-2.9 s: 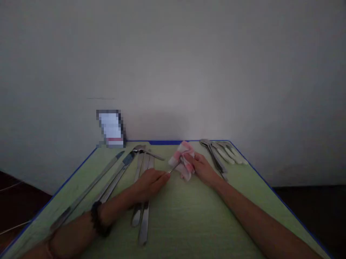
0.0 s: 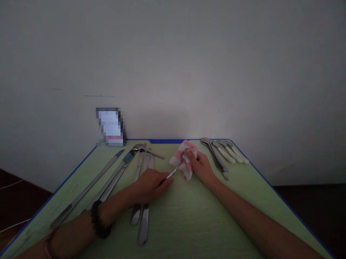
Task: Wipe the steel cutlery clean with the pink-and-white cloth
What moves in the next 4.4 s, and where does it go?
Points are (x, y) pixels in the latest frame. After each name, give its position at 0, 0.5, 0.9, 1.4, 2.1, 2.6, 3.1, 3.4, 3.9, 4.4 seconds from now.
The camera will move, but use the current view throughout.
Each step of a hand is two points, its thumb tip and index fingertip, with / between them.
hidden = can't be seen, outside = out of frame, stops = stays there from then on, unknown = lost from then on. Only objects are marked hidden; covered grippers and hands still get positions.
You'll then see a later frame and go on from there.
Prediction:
pink-and-white striped cloth: (184, 158) (183, 159) (181, 164) (182, 157) (179, 160) (180, 158) (179, 154) (179, 156) (179, 158) (179, 160)
left hand: (172, 179)/(164, 189) (171, 179)/(167, 184) (173, 184)/(165, 188) (171, 185)/(164, 189) (171, 185)/(165, 187) (171, 183)/(165, 184) (171, 180)/(168, 180) (171, 179)/(166, 182) stops
right hand: (187, 149)/(186, 159) (186, 150)/(186, 162) (181, 155)/(182, 166) (184, 151)/(184, 158) (178, 156)/(179, 158) (180, 159)/(180, 156) (185, 151)/(180, 153) (181, 152)/(180, 155) (184, 156)/(181, 158) (181, 154)/(180, 161)

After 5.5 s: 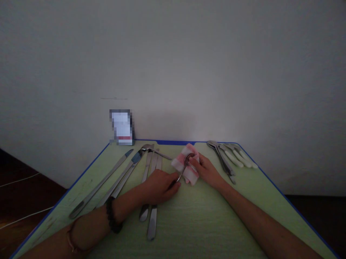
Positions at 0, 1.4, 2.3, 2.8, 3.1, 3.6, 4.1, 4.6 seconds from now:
steel spoon: (182, 172) (182, 164) (182, 164) (182, 165) stops
left hand: (179, 183)/(174, 185) (176, 175)/(176, 176) (176, 175)/(175, 176) (177, 176)/(175, 176) stops
right hand: (190, 158)/(189, 160) (191, 155)/(193, 168) (190, 155)/(192, 167) (193, 153)/(191, 158) stops

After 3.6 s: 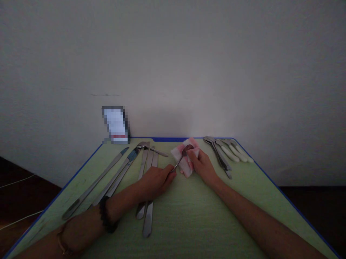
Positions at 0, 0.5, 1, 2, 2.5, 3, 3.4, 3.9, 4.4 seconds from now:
left hand: (173, 174)/(171, 174) (174, 174)/(171, 174) (174, 174)/(170, 175) (176, 178)/(170, 181) (175, 178)/(169, 182) (174, 171)/(168, 184) (175, 172)/(166, 186) stops
right hand: (188, 150)/(187, 154) (190, 150)/(187, 156) (188, 152)/(186, 155) (186, 152)/(185, 155) (189, 151)/(186, 154) (189, 153)/(184, 157) (195, 148)/(191, 151) (198, 153)/(194, 151) (195, 165)/(191, 158)

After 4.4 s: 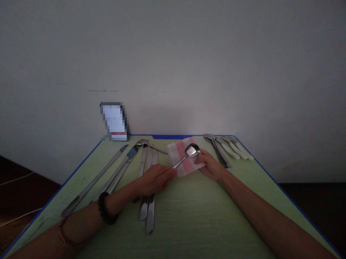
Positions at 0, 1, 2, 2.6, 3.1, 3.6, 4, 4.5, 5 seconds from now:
steel spoon: (181, 160) (177, 154) (177, 158) (178, 156) (182, 161) (181, 159) (177, 155) (180, 156) (179, 152)
pink-and-white striped cloth: (184, 156) (187, 147) (185, 151) (189, 145) (187, 153) (192, 146) (189, 145) (189, 145) (185, 142)
left hand: (176, 168)/(165, 185) (173, 162)/(166, 177) (175, 166)/(167, 179) (175, 166)/(167, 178) (177, 168)/(167, 182) (176, 164)/(166, 179) (174, 162)/(166, 176) (176, 163)/(165, 177) (175, 159)/(165, 175)
right hand: (195, 162)/(191, 155) (199, 141)/(194, 141) (198, 139)/(188, 143) (203, 138)/(194, 140) (202, 137)/(187, 145) (204, 136)/(197, 136) (200, 138)/(193, 137) (203, 138)/(192, 138) (195, 141)/(193, 139)

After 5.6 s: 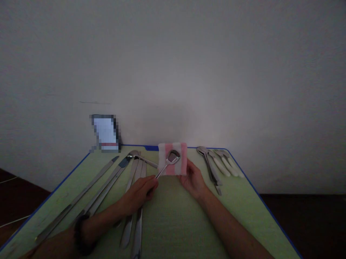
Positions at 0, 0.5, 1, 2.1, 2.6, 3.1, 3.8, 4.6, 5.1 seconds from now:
steel spoon: (164, 168) (164, 167) (164, 168) (165, 175) (165, 176) (164, 177) (165, 177) (163, 168) (151, 172)
pink-and-white striped cloth: (172, 159) (171, 160) (173, 157) (173, 165) (174, 165) (169, 168) (172, 166) (170, 180) (169, 189)
left hand: (158, 178)/(151, 191) (158, 177)/(154, 189) (159, 176)/(154, 191) (160, 186)/(158, 198) (160, 182)/(154, 197) (162, 181)/(156, 195) (162, 182)/(157, 195) (154, 171)/(154, 185) (146, 161)/(140, 180)
right hand: (182, 159)/(179, 156) (175, 167)/(176, 160) (178, 160)/(176, 156) (173, 162)/(174, 160) (178, 157)/(175, 165) (172, 161)/(168, 167) (177, 159)/(173, 171) unknown

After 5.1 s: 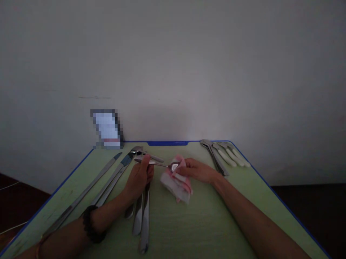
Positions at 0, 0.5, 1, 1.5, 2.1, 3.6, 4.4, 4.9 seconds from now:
steel spoon: (158, 164) (161, 170) (161, 173) (160, 166) (157, 170) (171, 170) (170, 168) (171, 173)
pink-and-white striped cloth: (177, 180) (185, 198) (190, 189) (184, 176) (180, 173) (182, 158) (180, 160) (187, 170)
left hand: (152, 153)/(147, 173) (160, 158)/(158, 171) (157, 162)/(153, 177) (150, 157)/(149, 172) (152, 164)/(151, 179) (168, 178)/(170, 183) (166, 173)/(171, 178) (166, 176)/(171, 183)
right hand: (177, 171)/(175, 178) (177, 188)/(180, 192) (178, 179)/(182, 185) (178, 162)/(178, 172) (174, 163)/(174, 172) (180, 150)/(179, 154) (179, 155)/(176, 156) (183, 161)/(183, 167)

